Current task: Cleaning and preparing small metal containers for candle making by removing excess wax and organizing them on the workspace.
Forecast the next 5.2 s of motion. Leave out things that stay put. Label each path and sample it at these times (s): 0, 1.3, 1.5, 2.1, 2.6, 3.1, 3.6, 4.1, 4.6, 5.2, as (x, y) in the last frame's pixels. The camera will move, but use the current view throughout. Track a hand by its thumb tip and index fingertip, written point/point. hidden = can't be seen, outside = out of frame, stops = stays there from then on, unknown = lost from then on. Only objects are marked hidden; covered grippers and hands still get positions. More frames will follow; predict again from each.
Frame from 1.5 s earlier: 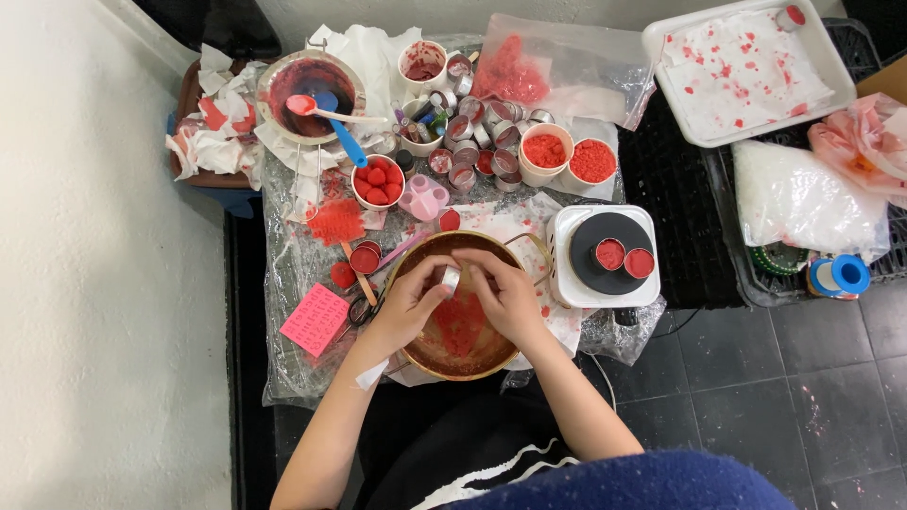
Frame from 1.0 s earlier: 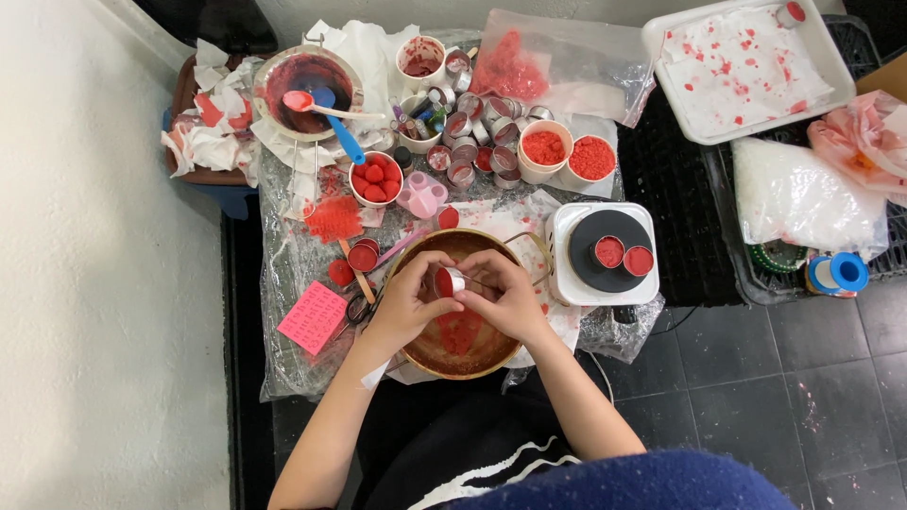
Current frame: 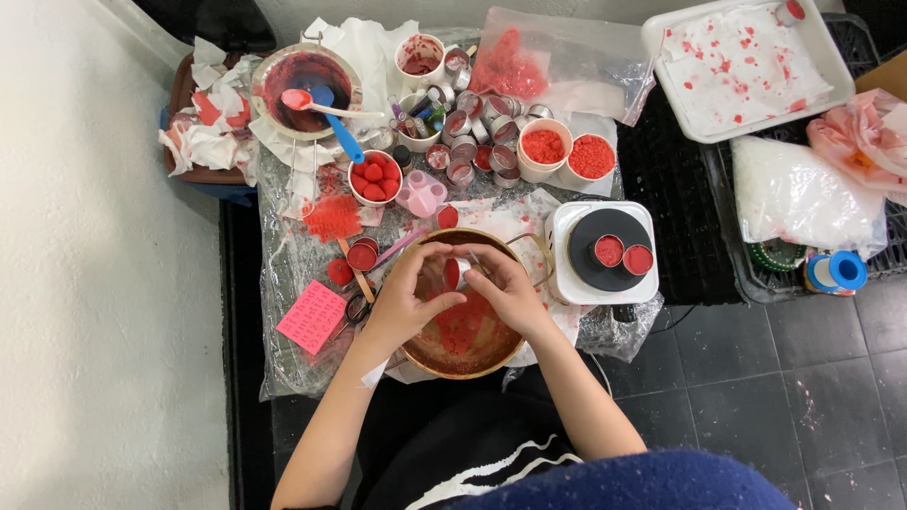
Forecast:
small metal tin with wax residue: (456, 273) (457, 205) (456, 202) (477, 202) (478, 208) (479, 214) stops
small metal tin with red wax: (361, 256) (364, 253) (362, 252) (395, 219) (468, 193) (487, 195) stops
pink-handled metal pick: hidden hidden hidden hidden hidden hidden (495, 249) (511, 300) (539, 308) (676, 304)
left hand: (466, 299)/(447, 247) (373, 269)/(361, 233) (371, 267)/(359, 234) (409, 232)/(394, 194) (470, 214)/(473, 177) (485, 216)/(491, 178) (469, 210)/(459, 204) (465, 295)/(463, 287) (467, 318)/(453, 316) (437, 319)/(415, 271)
right hand: (468, 274)/(458, 250) (434, 221)/(467, 204) (441, 222)/(466, 192) (480, 215)/(491, 192) (484, 228)/(503, 195) (510, 220)/(510, 206) (502, 266)/(500, 258) (505, 308)/(502, 293) (550, 301)/(532, 316) (684, 304)/(672, 297)

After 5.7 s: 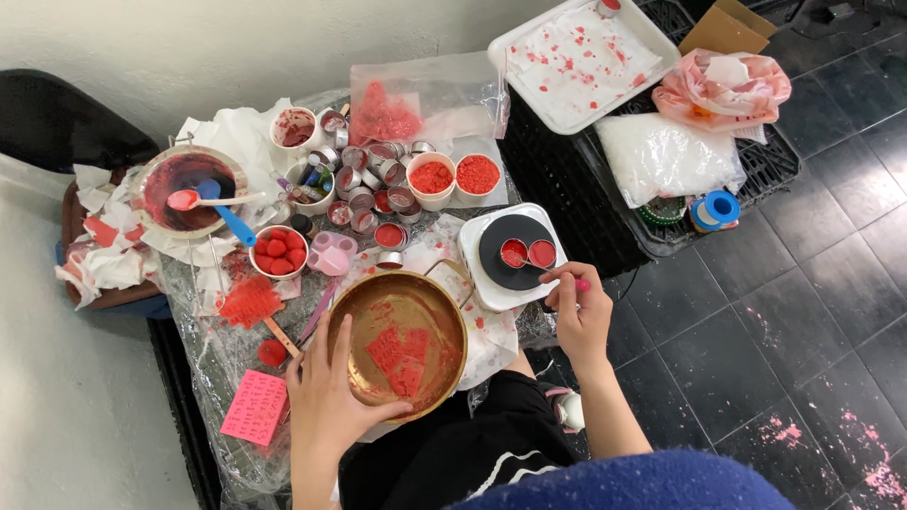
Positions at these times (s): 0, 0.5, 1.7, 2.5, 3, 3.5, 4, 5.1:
pink-handled metal pick: (557, 275) (555, 272) (585, 269) (589, 270) (585, 271) (587, 266) (589, 267) (557, 268)
right hand: (566, 274)/(556, 272) (563, 270)/(553, 271) (594, 267)/(583, 267) (602, 266)/(590, 269) (593, 268)/(582, 269) (597, 265)/(586, 265) (600, 265)/(590, 266) (566, 266)/(556, 266)

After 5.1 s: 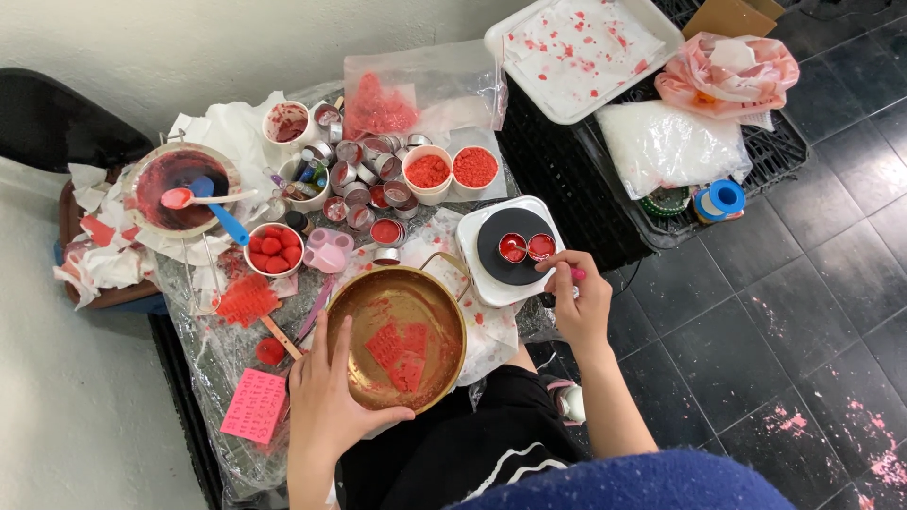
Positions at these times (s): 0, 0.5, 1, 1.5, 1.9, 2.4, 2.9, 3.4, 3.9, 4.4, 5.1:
pink-handled metal pick: (553, 264) (551, 265) (554, 265) (568, 273) (521, 302) (380, 361) (393, 366) (397, 361) (397, 339) (424, 357) (270, 336)
metal tweezers: hidden hidden hidden hidden hidden hidden hidden hidden (380, 332) (409, 338) (446, 329)
wooden-handled brush: (282, 336) (282, 336) (282, 336) (282, 336) (282, 336) (282, 336) (280, 342) (278, 349) (286, 356) stops
left hand: (411, 418)/(345, 313) (410, 417)/(346, 313) (410, 417)/(346, 314) (410, 416)/(344, 314) (373, 365)/(338, 323) (277, 361)/(271, 347) (302, 345)/(285, 339) (285, 340)/(276, 337) (387, 341)/(380, 333) (392, 331)/(395, 305) (223, 338)/(199, 336)
right hand: (562, 261)/(552, 261) (560, 263)/(552, 264) (562, 262)/(554, 262) (576, 266)/(564, 265) (509, 295)/(497, 291) (379, 365)/(369, 358) (390, 370)/(387, 364) (390, 369)/(385, 363) (399, 340)/(396, 333) (403, 347)/(400, 341) (450, 329)/(437, 306)

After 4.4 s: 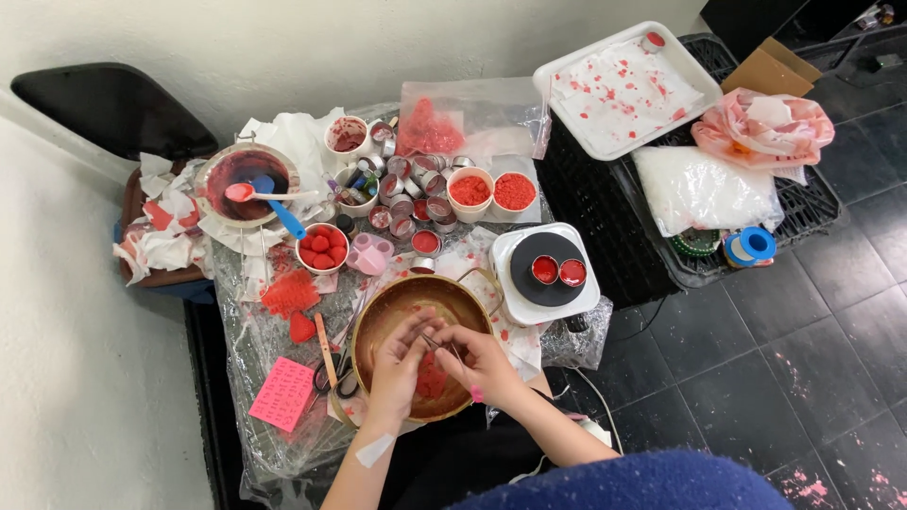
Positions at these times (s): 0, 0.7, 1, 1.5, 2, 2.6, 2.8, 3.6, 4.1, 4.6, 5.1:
small metal tin with red wax: (544, 269) (544, 269) (544, 269) (544, 269) (544, 269) (545, 270) (544, 272) (505, 291) (417, 326) stops
pink-handled metal pick: (456, 366) (315, 329) (301, 337) (314, 344) (317, 345) (319, 344) (319, 344) (323, 335) (320, 327) (316, 323) hidden
metal tweezers: (444, 346) (483, 340) (545, 304) (587, 282) (575, 283) (570, 287) (569, 287) (527, 314) (455, 324) (454, 315) (460, 318)
left hand: (428, 337)/(432, 313) (274, 325)/(252, 321) (258, 339)/(240, 337) (277, 338)/(259, 334) (286, 336)/(265, 331) (294, 335)/(269, 329) (294, 335)/(270, 329) (326, 334)/(317, 323) (347, 341)/(340, 322) (345, 339)/(341, 323) (350, 340)/(349, 327)
right hand: (438, 353)/(435, 348) (486, 341)/(475, 317) (536, 315)/(530, 303) (569, 287)/(574, 275) (559, 285)/(566, 277) (556, 285)/(560, 278) (554, 286)/(560, 279) (524, 307)/(521, 304) (445, 330)/(449, 325) (452, 314)/(453, 315) (462, 319)/(460, 318)

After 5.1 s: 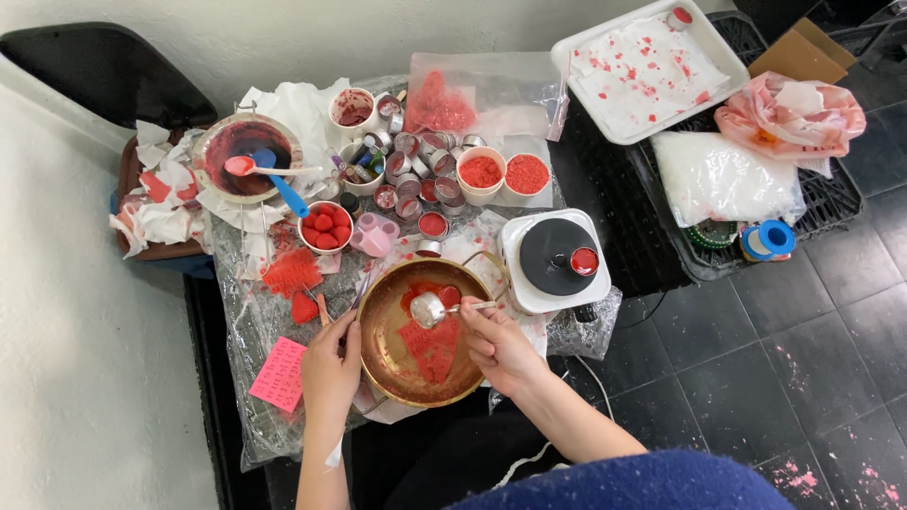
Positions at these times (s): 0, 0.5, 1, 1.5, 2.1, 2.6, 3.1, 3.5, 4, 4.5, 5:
small metal tin with red wax: (427, 309) (414, 310) (412, 233) (407, 199) hidden hidden hidden hidden hidden hidden hidden
small metal tin with red wax: (584, 261) (584, 261) (584, 261) (584, 261) (584, 261) (585, 259) (579, 261) (448, 307) (420, 329) (422, 320) (418, 312)
metal tweezers: (469, 306) (452, 304) (437, 242) (435, 206) (615, 281) (610, 280) (604, 283) (478, 325) (456, 307) (456, 300) (454, 296)
right hand: (471, 306)/(469, 306) (458, 304)/(448, 301) (426, 245)/(428, 238) (421, 213)/(425, 200) (602, 281)/(611, 272) (594, 276)/(603, 275) (590, 279)/(599, 278) (467, 329)/(469, 318) (446, 319)/(448, 312) (450, 301)/(445, 302) (448, 297)/(443, 308)

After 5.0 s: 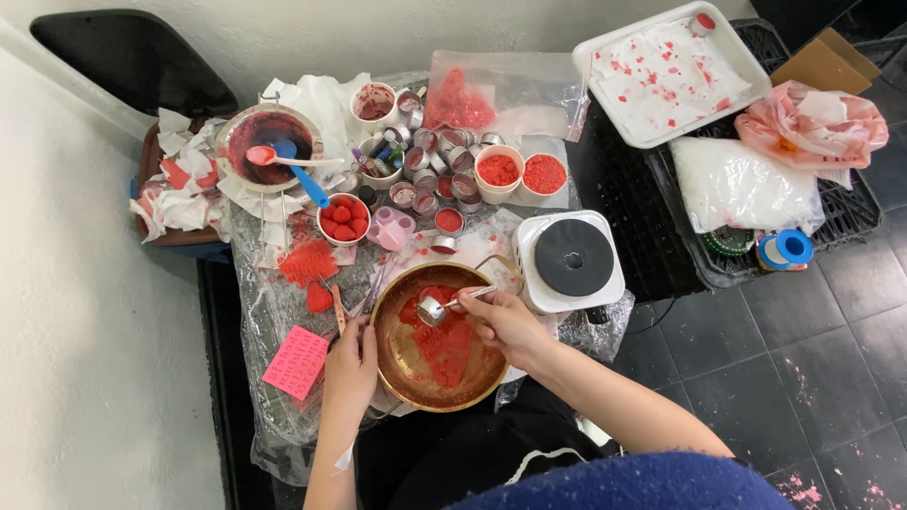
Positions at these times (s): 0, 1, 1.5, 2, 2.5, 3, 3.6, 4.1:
small metal tin with red wax: (431, 310) (424, 202) (423, 194) stops
metal tweezers: (469, 296) (445, 212) (436, 203) (468, 265) (461, 324) (460, 319) hidden hidden
left hand: (369, 328)/(369, 317) (339, 328)/(332, 318) (305, 336)/(291, 322) (363, 295)/(355, 279) (381, 317)/(380, 310) (392, 301)/(388, 284) (365, 320)/(361, 305) (352, 313)/(344, 301)
right hand: (463, 297)/(457, 307) (434, 212)/(440, 205) (425, 205)/(431, 196) (453, 261)/(458, 250) (457, 327)/(452, 318) (453, 320)/(449, 311) (517, 324)/(524, 314) (604, 330)/(636, 327)

